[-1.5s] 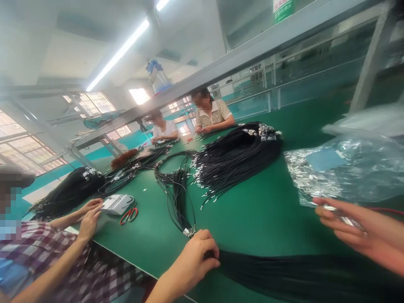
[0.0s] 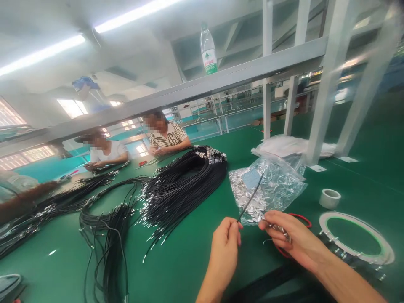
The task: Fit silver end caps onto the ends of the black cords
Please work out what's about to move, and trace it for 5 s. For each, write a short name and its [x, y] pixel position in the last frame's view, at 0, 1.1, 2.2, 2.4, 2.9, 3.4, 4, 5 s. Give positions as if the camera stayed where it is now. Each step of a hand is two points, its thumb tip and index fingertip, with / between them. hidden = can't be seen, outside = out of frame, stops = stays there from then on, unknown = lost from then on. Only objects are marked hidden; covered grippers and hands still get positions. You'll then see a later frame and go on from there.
black cord: [247, 205] [257, 209] [268, 217] [266, 217] [262, 212] [265, 216] [259, 213] [264, 213]
handful of silver end caps: [281, 231] [303, 211] [304, 211] [308, 210] [276, 235] [265, 250] [260, 248] [313, 208]
silver end cap: hidden hidden [292, 197] [292, 197] [254, 218] [250, 228] [244, 228] [241, 225]
left hand: [238, 222]/[241, 232] [243, 224]/[247, 234] [247, 227]/[252, 238] [244, 228]/[249, 240] [245, 227]/[246, 226] [253, 246]/[257, 245] [250, 238]/[248, 233] [244, 226]/[244, 230]
right hand: [265, 215]/[268, 220] [292, 193]/[293, 201] [293, 188]/[293, 194] [293, 190]/[291, 196] [260, 212]/[254, 219] [248, 224]/[248, 242] [248, 228]/[249, 246] [301, 191]/[291, 191]

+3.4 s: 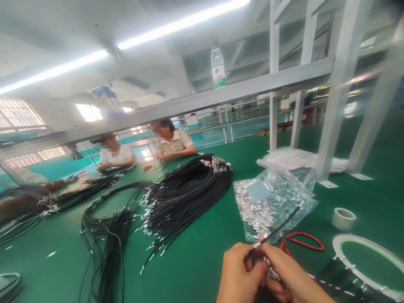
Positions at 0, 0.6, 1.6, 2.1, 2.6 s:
handful of silver end caps: [273, 272] [268, 269] [326, 228] [326, 232] [315, 236]
silver end cap: [257, 245] [250, 244] [247, 241] [247, 241] hidden
left hand: [260, 266]/[264, 266] [257, 257]/[254, 250] [250, 242]/[249, 247] [249, 242]/[250, 249] [246, 241]/[249, 249]
right hand: [255, 241]/[254, 260] [255, 245]/[255, 266] [312, 208]/[301, 208] [308, 208]/[300, 210] [300, 214]/[294, 219]

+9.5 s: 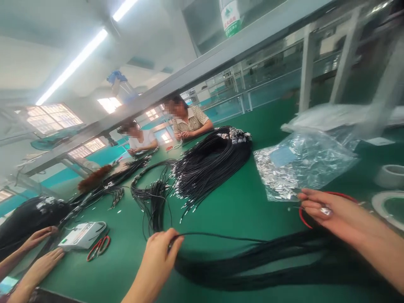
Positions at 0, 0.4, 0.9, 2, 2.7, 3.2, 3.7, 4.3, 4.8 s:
black cord: [205, 235] [268, 231] hidden [270, 198] [266, 199] [265, 195] [269, 197] [272, 202] [273, 204]
handful of silver end caps: [326, 211] [327, 197] [320, 197] [310, 197] [296, 215] [315, 209] [319, 194] [322, 198] [311, 203]
silver end cap: hidden hidden hidden [293, 187] [275, 191] [276, 187] [281, 190] [285, 196] [289, 196]
left hand: [179, 236]/[177, 246] [244, 227]/[247, 232] [270, 157]/[263, 155] [249, 207]/[253, 214] [254, 207]/[259, 219] [251, 205]/[255, 218] [253, 207]/[255, 220] [254, 211]/[257, 224] [257, 212]/[261, 225]
right hand: [304, 196]/[306, 190] [313, 181]/[305, 180] [305, 175]/[298, 180] [299, 178]/[294, 186] [278, 195]/[274, 202] [292, 192]/[287, 188] [308, 176]/[299, 179] [308, 175]/[315, 194] [299, 178]/[307, 190]

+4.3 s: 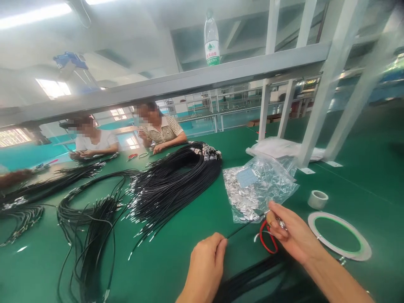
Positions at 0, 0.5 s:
handful of silver end caps: [281, 224] [272, 229]

